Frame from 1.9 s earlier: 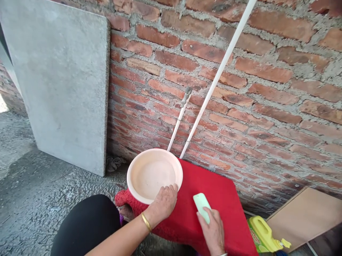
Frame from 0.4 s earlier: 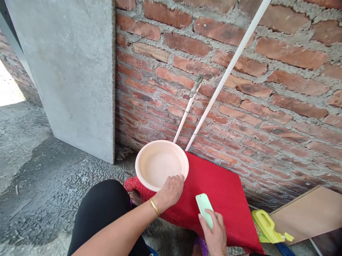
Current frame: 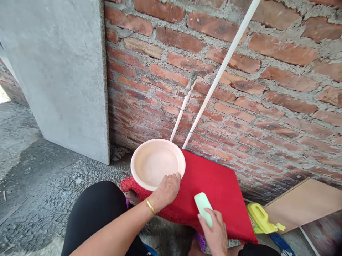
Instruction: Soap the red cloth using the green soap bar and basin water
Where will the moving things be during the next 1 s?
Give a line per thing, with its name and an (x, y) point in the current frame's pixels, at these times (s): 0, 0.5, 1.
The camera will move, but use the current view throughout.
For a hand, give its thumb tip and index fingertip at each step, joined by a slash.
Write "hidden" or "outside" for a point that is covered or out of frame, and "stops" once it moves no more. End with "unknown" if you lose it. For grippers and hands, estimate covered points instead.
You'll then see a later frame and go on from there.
light green soap bar: (204, 208) (198, 203) (192, 198)

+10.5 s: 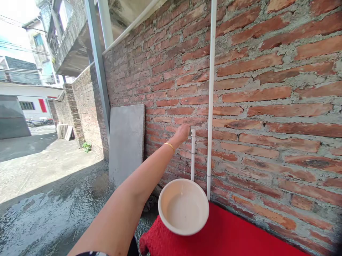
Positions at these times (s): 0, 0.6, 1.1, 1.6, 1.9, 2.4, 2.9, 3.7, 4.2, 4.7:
light green soap bar: hidden outside outside outside (199, 255) outside (172, 239) outside outside outside
left hand: (188, 128)/(191, 128) (189, 138)/(189, 130) (193, 237)/(194, 230) (186, 220)/(189, 220) (164, 203)/(165, 197) (167, 204)/(161, 194) unknown

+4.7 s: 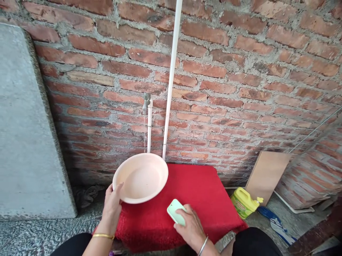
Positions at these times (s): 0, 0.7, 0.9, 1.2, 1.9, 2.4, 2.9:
light green soap bar: (177, 212) (160, 206) (190, 193) (175, 202) (191, 202) (213, 197) (211, 197)
right hand: (181, 224)/(177, 213) (164, 218)/(160, 208) (189, 201)/(188, 194) (180, 213)/(175, 203) (192, 210)/(191, 203) (209, 201)/(211, 197) (207, 201)/(208, 197)

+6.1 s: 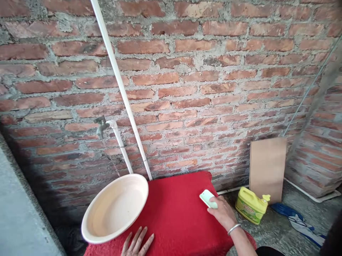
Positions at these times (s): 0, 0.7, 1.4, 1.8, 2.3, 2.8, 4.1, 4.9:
light green soap bar: (208, 199) (161, 198) (176, 184) (213, 180) (217, 180) (229, 191) (228, 205) (189, 203)
left hand: (151, 254)/(154, 235) (152, 248)/(157, 233) (153, 252)/(158, 235) outside/(155, 235) outside/(154, 235) outside/(154, 234) outside/(154, 234) outside/(155, 232)
right hand: (214, 207)/(212, 202) (164, 206)/(162, 201) (176, 191)/(177, 186) (211, 184)/(214, 183) (213, 185)/(216, 182) (227, 195)/(227, 191) (226, 198)/(227, 206) (187, 210)/(190, 204)

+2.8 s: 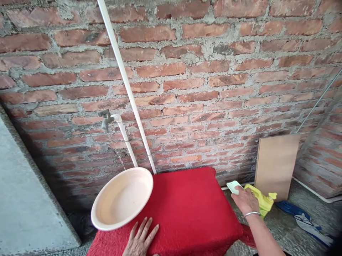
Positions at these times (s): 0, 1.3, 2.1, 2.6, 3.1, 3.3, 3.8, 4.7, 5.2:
light green soap bar: (235, 188) (233, 202) (193, 198) (154, 216) (159, 207) (176, 203) (193, 214) (194, 241) (175, 233)
left hand: (157, 252)/(159, 225) (157, 252)/(159, 225) outside/(160, 224) outside/(149, 254) (158, 253)/(154, 252) (145, 245)/(147, 244) (137, 238)/(140, 239) (138, 235)/(141, 236) (140, 235)/(143, 234)
right hand: (232, 192)/(232, 188) (231, 195)/(231, 203) (191, 205)/(194, 198) (151, 223)/(155, 215) (154, 212)/(162, 204) (169, 209)/(179, 202) (187, 219)/(195, 210) (193, 255)/(193, 238) (176, 246)/(176, 231)

